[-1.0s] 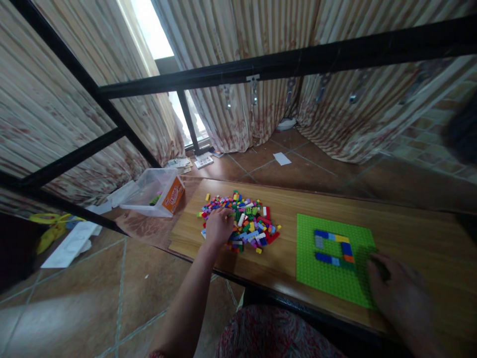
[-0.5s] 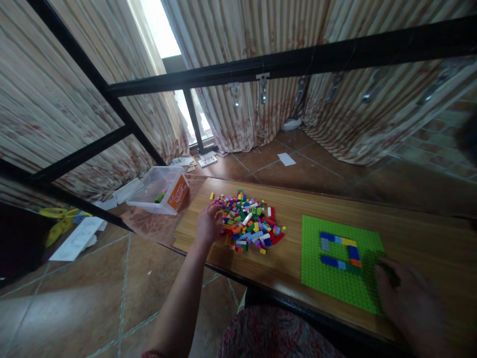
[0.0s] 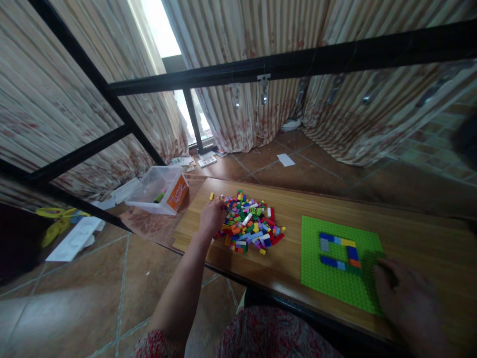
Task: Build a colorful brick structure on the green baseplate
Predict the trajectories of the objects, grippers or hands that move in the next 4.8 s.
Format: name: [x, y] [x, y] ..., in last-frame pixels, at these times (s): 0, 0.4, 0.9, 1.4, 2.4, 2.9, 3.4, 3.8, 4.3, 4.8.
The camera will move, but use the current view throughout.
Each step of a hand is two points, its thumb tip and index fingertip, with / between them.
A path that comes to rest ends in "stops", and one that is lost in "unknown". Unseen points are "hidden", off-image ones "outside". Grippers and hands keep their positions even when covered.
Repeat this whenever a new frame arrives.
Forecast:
small purple brick: hidden hidden hidden hidden [276, 224] [285, 230] [295, 236] [326, 246] [333, 247] [328, 253]
left hand: [223, 211]/[227, 208] [229, 217]/[232, 215] [232, 215]/[233, 217] [253, 201]/[255, 202] [275, 227]/[276, 223] [249, 212]/[247, 209] [298, 238]/[303, 235] [322, 247]/[325, 241] [324, 247]/[330, 249] [321, 252]/[327, 255]
right hand: [376, 270]/[378, 264] [376, 270]/[377, 264] [376, 270]/[376, 262] [377, 267]/[374, 259] [379, 265]/[375, 257] [379, 266]/[375, 258] [380, 264]/[375, 257] [381, 264]/[376, 256] [383, 265]/[376, 256] [386, 265]/[378, 260]

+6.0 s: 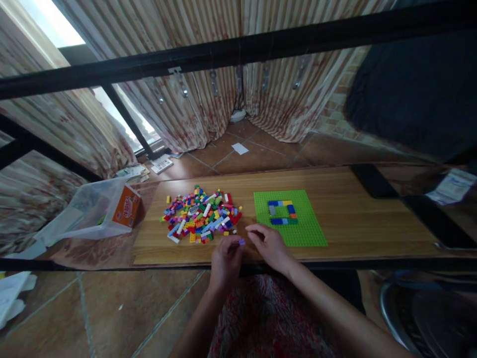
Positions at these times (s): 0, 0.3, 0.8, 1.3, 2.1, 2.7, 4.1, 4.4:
small purple brick: [241, 242] [266, 238] [274, 214] [274, 215] [273, 213] [272, 218] stops
left hand: [241, 247]/[243, 242] [265, 244]/[267, 239] [268, 228]/[268, 212] [271, 230]/[271, 213] [272, 230]/[272, 213] [249, 247]/[254, 235] [240, 245]/[245, 238] [241, 244]/[246, 239]
right hand: [250, 233]/[244, 232] [268, 240]/[262, 239] [275, 215]/[272, 214] [278, 215]/[272, 213] [280, 224]/[271, 219] [311, 227]/[302, 213] [341, 226]/[334, 218] [339, 226]/[330, 217]

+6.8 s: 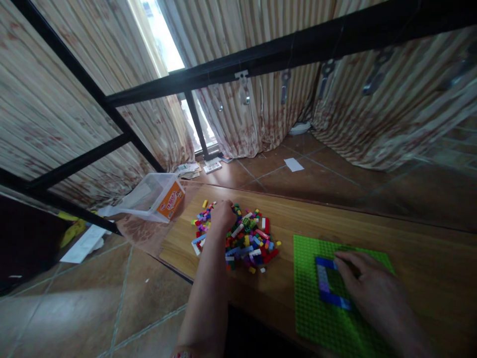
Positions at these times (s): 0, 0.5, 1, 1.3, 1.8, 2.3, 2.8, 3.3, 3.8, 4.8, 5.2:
orange, green and blue brick cluster: hidden hidden [325, 253] [330, 251] [333, 249] [329, 246] [333, 246] [350, 254] [342, 257] [281, 250] [281, 251]
yellow and pink brick piece: hidden hidden [318, 257] [319, 252] [322, 244] [329, 248] [336, 252] [343, 256] [319, 241] hidden hidden
left hand: [230, 214]/[233, 207] [235, 213]/[237, 202] [323, 247]/[320, 248] [336, 252]/[328, 254] [331, 251]/[330, 245] [340, 257]/[333, 254] [343, 258]/[338, 254] [353, 263]/[353, 260] [317, 239]/[320, 236] [243, 236]/[247, 233] [240, 237]/[247, 233]
right hand: [337, 261]/[335, 258] [337, 254]/[330, 252] [331, 253]/[321, 245] [332, 248]/[326, 250] [351, 247]/[339, 246] [334, 245]/[327, 247] [341, 248]/[328, 248] [365, 252]/[340, 252] [355, 243]/[337, 242] [282, 255]/[271, 241] [283, 260]/[272, 241]

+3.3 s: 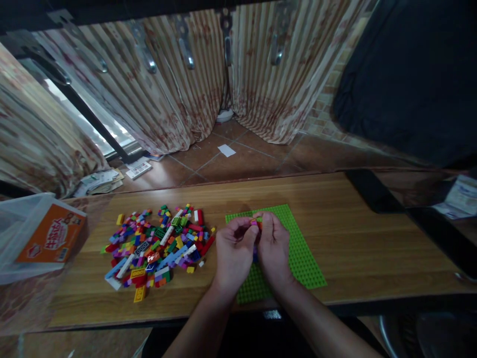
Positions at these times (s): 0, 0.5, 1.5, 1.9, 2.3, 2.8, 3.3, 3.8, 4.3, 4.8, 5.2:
orange, green and blue brick cluster: [259, 220] [254, 225] [214, 239] [214, 240] [213, 241] [207, 248] stops
yellow and pink brick piece: [253, 224] [233, 219] hidden hidden hidden hidden hidden hidden hidden hidden hidden
left hand: [259, 227]/[260, 224] [231, 218]/[234, 213] [170, 244]/[176, 237] [167, 246]/[177, 237] [157, 243]/[171, 233] [131, 230]/[137, 224] [112, 233]/[118, 227] [76, 240]/[84, 232] [61, 248]/[71, 240] stops
right hand: [266, 214]/[253, 221] [258, 209]/[248, 213] [214, 244]/[202, 235] [216, 248]/[202, 234] [221, 243]/[211, 231] [216, 246]/[210, 242] [192, 276]/[186, 274] [152, 320]/[140, 320] [138, 296]/[136, 289] [162, 277]/[161, 270] [138, 312]/[140, 300]

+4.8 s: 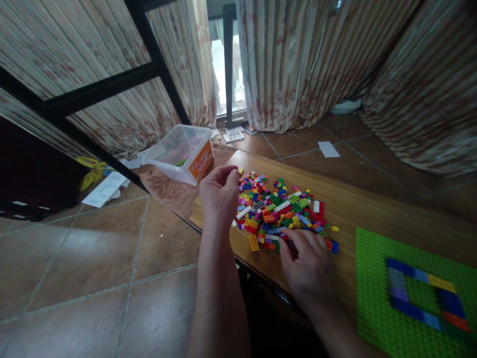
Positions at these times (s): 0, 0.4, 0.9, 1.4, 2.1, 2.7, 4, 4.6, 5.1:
flat yellow-orange brick: [253, 243] [253, 243] [255, 237] [291, 241] [327, 246] [327, 252] stops
long white brick: [282, 206] [282, 206] [282, 206] [282, 206] hidden hidden hidden [393, 249] [460, 274]
left hand: [238, 172]/[241, 169] [238, 172]/[241, 169] [243, 174]/[242, 169] [265, 180]/[265, 174] [290, 205]/[291, 202] [283, 206]/[277, 202] [279, 202]/[276, 204] [417, 254]/[405, 256] [416, 253]/[416, 259]
right hand: [283, 239]/[281, 231] [256, 251]/[256, 242] [257, 247]/[256, 244] [303, 258]/[291, 245] [332, 257]/[334, 243] [349, 257]/[340, 250] [376, 260]/[359, 254] [439, 268]/[416, 247] outside/[468, 281]

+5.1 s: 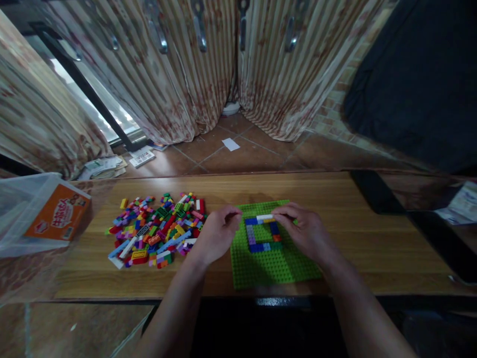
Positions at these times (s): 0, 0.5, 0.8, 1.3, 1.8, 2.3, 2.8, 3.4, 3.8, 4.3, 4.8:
long white brick: [265, 217] [260, 224] [259, 224] [260, 224] [261, 224] [260, 224] [259, 225] [263, 217] stops
long light blue brick: [183, 237] [183, 237] [183, 237] [183, 237] [183, 237] [183, 237] [183, 237] [183, 237] [187, 232] [193, 226] [200, 220]
left hand: [241, 217]/[246, 220] [247, 227]/[250, 223] [248, 225]/[249, 221] [252, 228]/[256, 224] [253, 225]/[256, 225] [248, 223]/[252, 226] [247, 223]/[251, 226] [251, 217]/[255, 217] [200, 213]/[208, 213] [175, 245]/[181, 240] [200, 225]/[202, 230]
right hand: [274, 216]/[268, 219] [269, 222]/[264, 223] [268, 221]/[265, 221] [269, 221]/[265, 222] [268, 222]/[267, 220] [269, 221]/[268, 220] [268, 222]/[267, 218] [269, 214]/[270, 211] [271, 215]/[272, 213] [249, 223]/[246, 222] [276, 207]/[272, 206]

